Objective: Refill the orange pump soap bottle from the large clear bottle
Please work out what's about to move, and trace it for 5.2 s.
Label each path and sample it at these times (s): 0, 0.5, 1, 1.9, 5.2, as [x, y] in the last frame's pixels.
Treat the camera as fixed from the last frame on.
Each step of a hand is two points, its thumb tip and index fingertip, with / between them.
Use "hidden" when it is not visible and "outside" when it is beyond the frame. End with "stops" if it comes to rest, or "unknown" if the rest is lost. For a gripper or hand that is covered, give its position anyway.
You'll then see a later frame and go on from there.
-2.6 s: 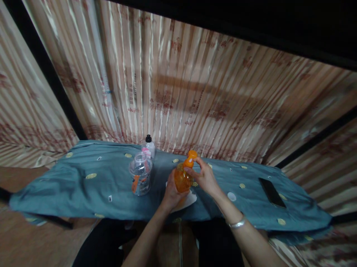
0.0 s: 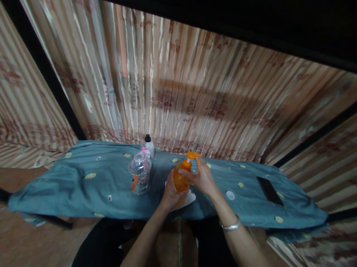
white tissue: [187, 200] [187, 200] [187, 200] [187, 200] [183, 169]

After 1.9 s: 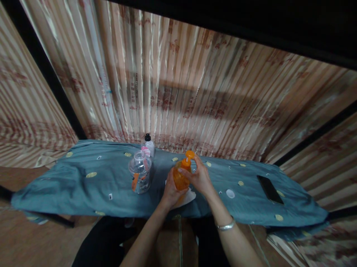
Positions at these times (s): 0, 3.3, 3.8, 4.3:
white tissue: [188, 198] [183, 168] [185, 187] [184, 198]
right hand: [177, 166]/[184, 158] [175, 163]/[180, 162] [174, 187]/[180, 176] [173, 196]/[177, 185]

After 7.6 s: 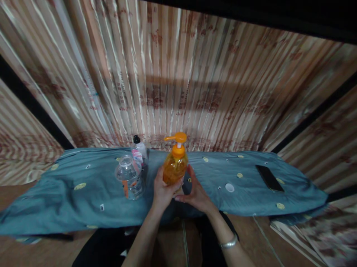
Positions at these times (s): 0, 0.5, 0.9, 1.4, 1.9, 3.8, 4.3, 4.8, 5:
orange soap bottle: [175, 168] [213, 160] [215, 155] stops
orange pump head: [180, 140] [222, 139] [223, 137] [225, 135] stops
white tissue: [175, 190] [176, 189] [176, 189] [176, 189] [176, 189] [177, 193] [177, 199] [185, 202] [185, 202]
left hand: [176, 172]/[172, 165] [214, 172]/[208, 163] [216, 178]/[211, 167] [204, 194]/[201, 178] [165, 229]/[163, 211] [133, 195]/[112, 185] [157, 213]/[156, 200] [171, 205]/[170, 192] [171, 202]/[170, 189]
right hand: [175, 196]/[187, 165] [203, 173]/[211, 166] [204, 168]/[215, 164] [203, 164]/[215, 159] [204, 170]/[217, 164] [181, 182]/[181, 191] [181, 186]/[179, 189] [156, 157]/[157, 147] [135, 153]/[141, 138]

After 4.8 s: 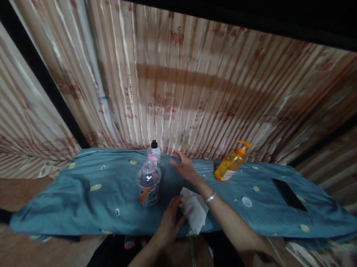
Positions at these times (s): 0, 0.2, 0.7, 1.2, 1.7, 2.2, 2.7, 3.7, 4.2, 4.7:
small bottle with pink label: [154, 156] [154, 156] [182, 172] [192, 192] [197, 197] [196, 197] [199, 197] [190, 192] [192, 192] [196, 193]
black bottle cap: [154, 144] [154, 144] [193, 157] [205, 171] [210, 168] [211, 169] [216, 169] [238, 199] [239, 202] [241, 204]
left hand: [186, 215]/[184, 199] [186, 211]/[183, 197] [189, 206]/[168, 179] [191, 209]/[184, 183] [200, 217]/[195, 188] [201, 215]/[193, 188] [201, 218]/[197, 189] [189, 211]/[183, 186] [191, 210]/[184, 184] [199, 209]/[191, 188]
right hand: [171, 162]/[172, 151] [150, 156]/[156, 141] [181, 166]/[186, 163] [196, 169]/[192, 172] [213, 171]/[201, 166] [207, 177]/[204, 172] [215, 173]/[204, 171] [231, 199]/[230, 197] [227, 195]/[230, 185] [194, 217]/[193, 193]

